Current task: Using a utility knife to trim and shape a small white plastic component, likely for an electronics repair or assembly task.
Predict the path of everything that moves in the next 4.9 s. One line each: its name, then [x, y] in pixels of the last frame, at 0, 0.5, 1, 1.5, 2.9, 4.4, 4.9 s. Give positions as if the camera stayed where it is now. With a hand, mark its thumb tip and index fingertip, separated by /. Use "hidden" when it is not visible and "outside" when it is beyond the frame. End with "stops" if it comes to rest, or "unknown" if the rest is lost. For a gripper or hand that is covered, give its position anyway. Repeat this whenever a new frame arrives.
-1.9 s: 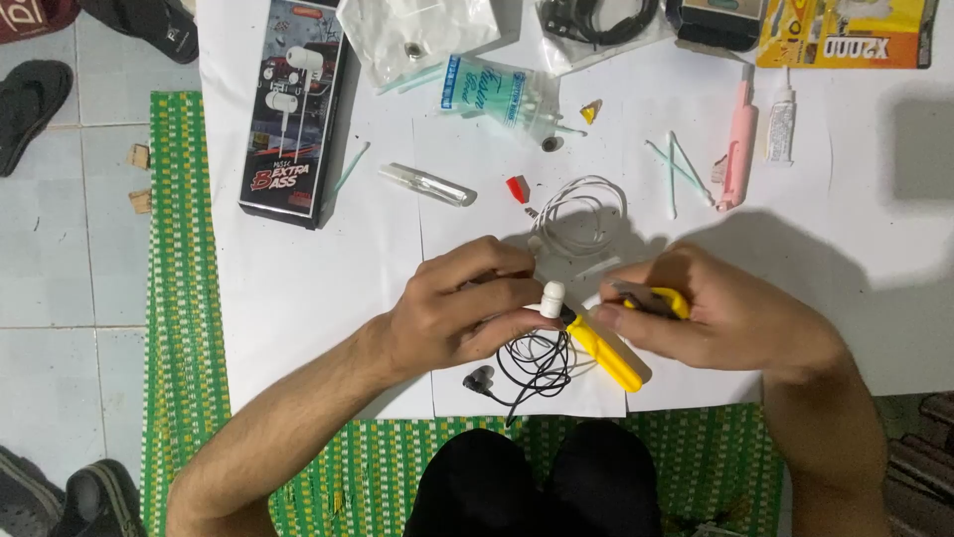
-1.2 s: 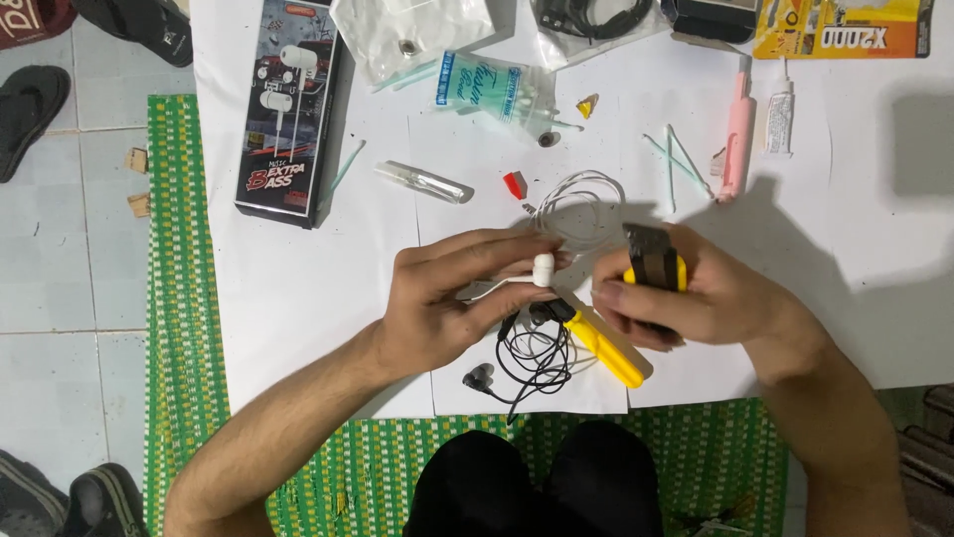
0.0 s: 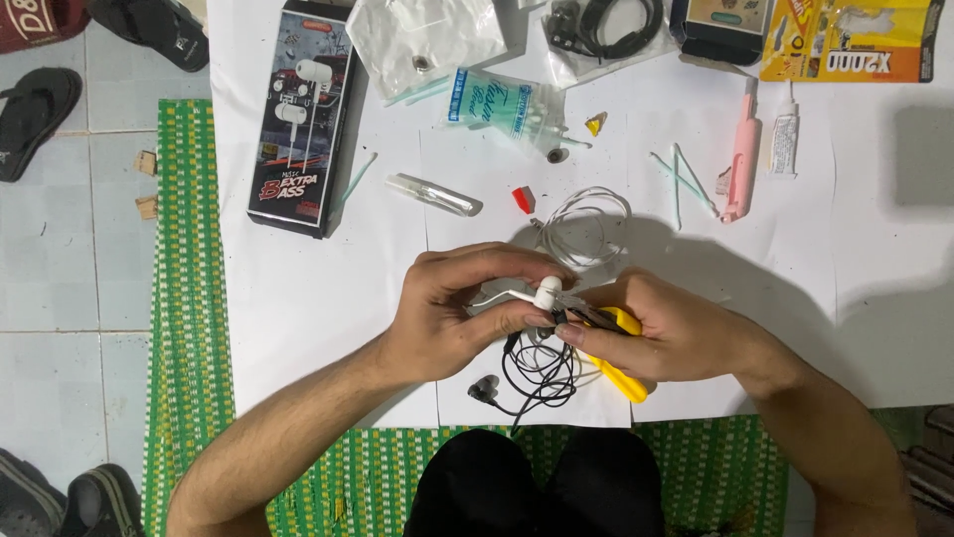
white wired earbud: [547, 292] [547, 290] [547, 286] [542, 278] [532, 269] [541, 287] [542, 274]
left hand: [540, 328]/[550, 278] [541, 320]/[550, 275] [540, 320]/[550, 272] [543, 303]/[546, 266] [544, 289]/[545, 255] [547, 315]/[552, 277] [538, 295]/[551, 257]
right hand: [573, 349]/[583, 353] [567, 341]/[572, 346] [570, 343]/[579, 347] [569, 326]/[585, 354] [554, 324]/[574, 349] [555, 331]/[581, 360] [553, 316]/[576, 346]

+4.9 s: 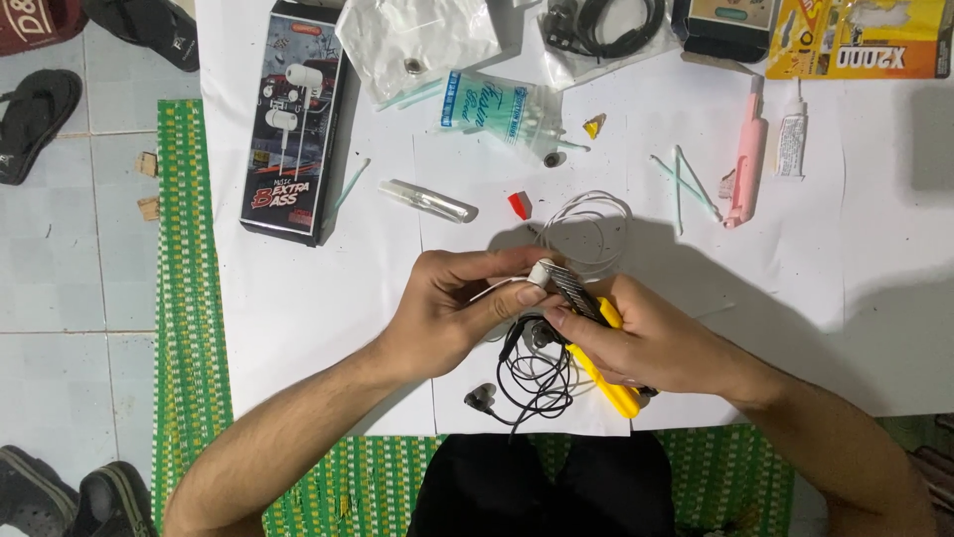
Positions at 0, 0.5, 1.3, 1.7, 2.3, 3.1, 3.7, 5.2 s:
white wired earbud: [540, 274] [531, 265] [536, 272] [537, 270] [532, 255] [542, 272] [545, 280] [540, 267]
left hand: [536, 296]/[548, 257] [529, 281]/[541, 249] [534, 293]/[548, 256] [531, 283]/[551, 252] [529, 261]/[547, 241] [540, 292]/[555, 258] [544, 302]/[560, 264] [532, 281]/[553, 248]

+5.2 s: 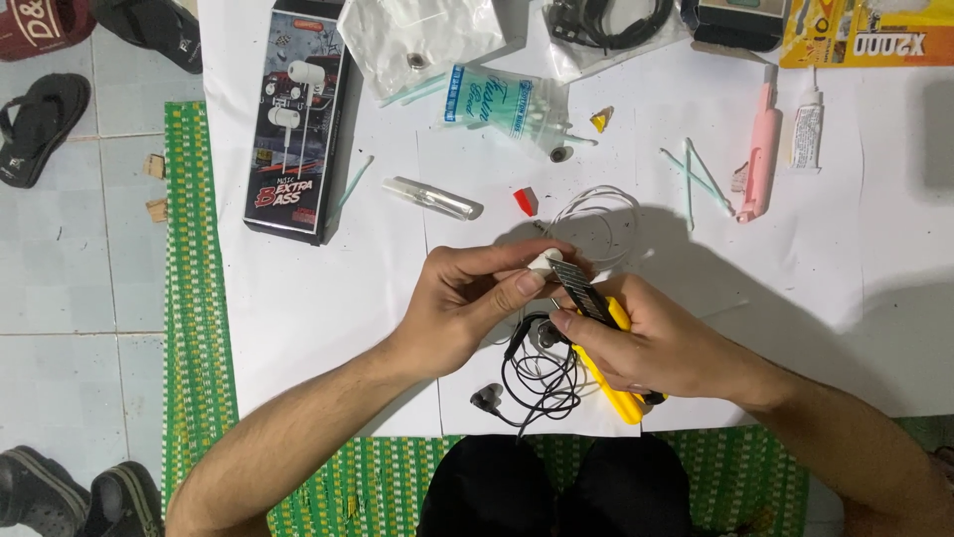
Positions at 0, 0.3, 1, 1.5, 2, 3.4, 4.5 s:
white wired earbud: [544, 263] [544, 266] [555, 277] [560, 271] [554, 263] [559, 262] [561, 276]
left hand: [536, 276]/[558, 243] [541, 287]/[555, 248] [549, 301]/[566, 263] [546, 292]/[575, 255] [547, 277]/[566, 249] [551, 273]/[574, 244] [559, 296]/[582, 269]

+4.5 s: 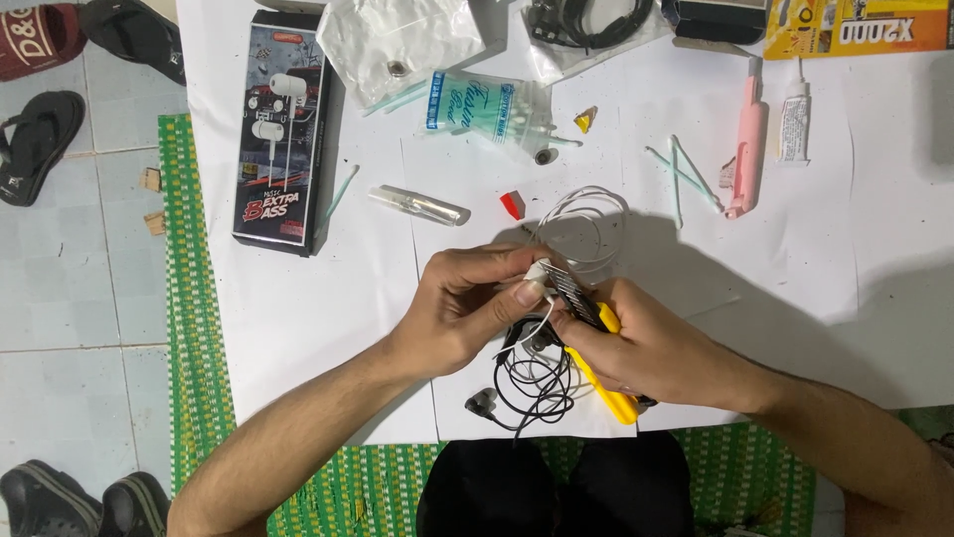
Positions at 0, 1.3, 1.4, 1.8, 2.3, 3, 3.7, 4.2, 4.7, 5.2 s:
white wired earbud: [537, 273] [535, 269] [537, 269] [539, 269] [539, 253] [555, 263] [550, 277] [550, 279] [553, 276] [553, 260]
yellow and black utility knife: [592, 316] [593, 319] [594, 320] [597, 319] [613, 307] [623, 272] [613, 278] [614, 280] [618, 276] [620, 266]
left hand: [535, 293]/[558, 265] [536, 286]/[557, 256] [536, 286]/[560, 257] [538, 288]/[559, 259] [521, 262]/[555, 238] [546, 276]/[566, 228] [536, 278]/[543, 298] [529, 282]/[547, 303] [534, 281]/[546, 300] [533, 277]/[546, 277]
right hand: [551, 325]/[581, 356] [552, 326]/[579, 362] [552, 328]/[579, 363] [556, 331]/[578, 358] [569, 305]/[603, 359] [580, 258]/[582, 307] [575, 274]/[572, 316] [576, 278]/[574, 321] [582, 274]/[571, 313] [577, 260]/[573, 291]

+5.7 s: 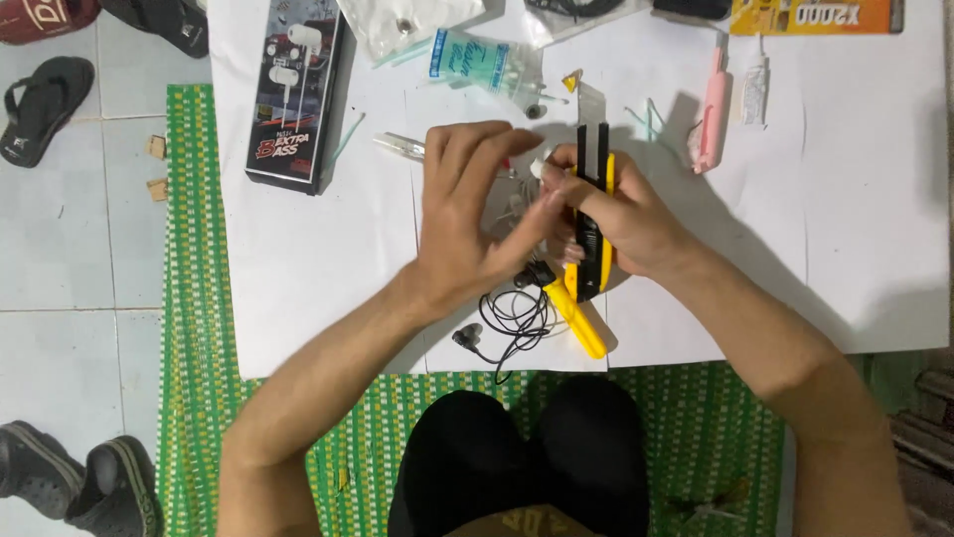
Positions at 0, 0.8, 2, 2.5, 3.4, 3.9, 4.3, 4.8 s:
white wired earbud: [540, 169] [533, 180] [543, 207] [543, 218] [572, 220] [572, 227] [572, 230] [567, 250]
yellow and black utility knife: [592, 197] [596, 151] [461, 224] [464, 228] [510, 223] [504, 231] [504, 239] [488, 246]
left hand: [560, 192]/[541, 139] [592, 119]/[594, 90] [510, 226]/[506, 219] [512, 236]/[508, 230] [494, 224]/[542, 193] [513, 239]/[551, 192] [518, 250]/[554, 210] [513, 273]/[546, 232]
right hand: [548, 179]/[543, 191] [552, 199]/[548, 198] [557, 227]/[553, 204] [556, 249]/[540, 198] [581, 248]/[579, 204] [582, 258]/[578, 212] [584, 258]/[576, 219] [576, 273]/[582, 245]

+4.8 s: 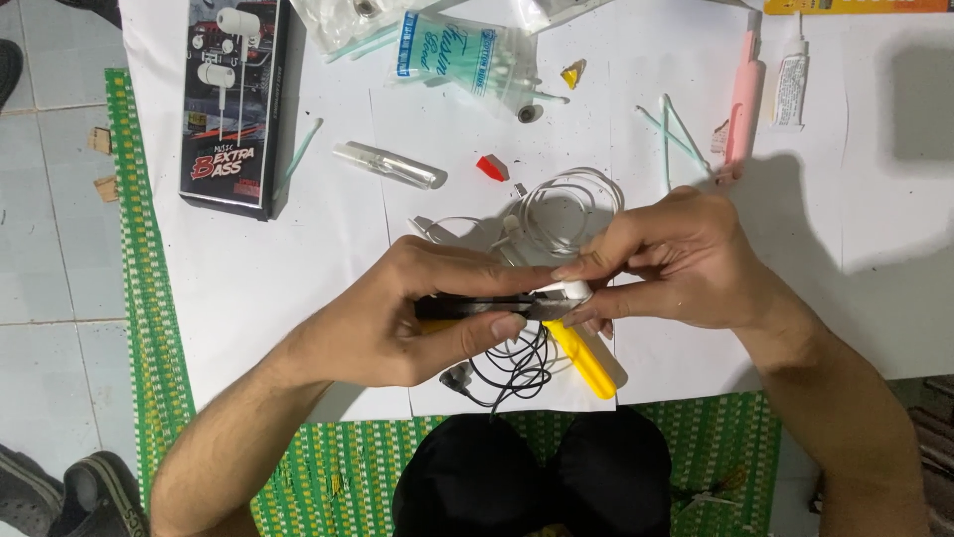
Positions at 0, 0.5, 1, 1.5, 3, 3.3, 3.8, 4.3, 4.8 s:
white wired earbud: [575, 291] [569, 297] [564, 297] [560, 302] [570, 312] [561, 311] [556, 313] [554, 313] [559, 305]
yellow and black utility knife: [480, 307] [477, 309] [473, 312] [475, 316] [470, 318] [464, 318] stops
left hand: [511, 339]/[552, 292] [505, 344]/[540, 300] [509, 345]/[521, 302] [510, 348]/[531, 304] [491, 355]/[540, 296] [494, 353]/[533, 297] [496, 357]/[523, 305] [491, 355]/[516, 300] [483, 347]/[523, 280]
right hand: [586, 317]/[593, 288] [583, 325]/[591, 295] [577, 323]/[581, 295] [576, 330]/[585, 306] [583, 340]/[596, 309] [577, 341]/[586, 315] [568, 344]/[579, 315] [567, 344]/[571, 313] [571, 334]/[569, 294]

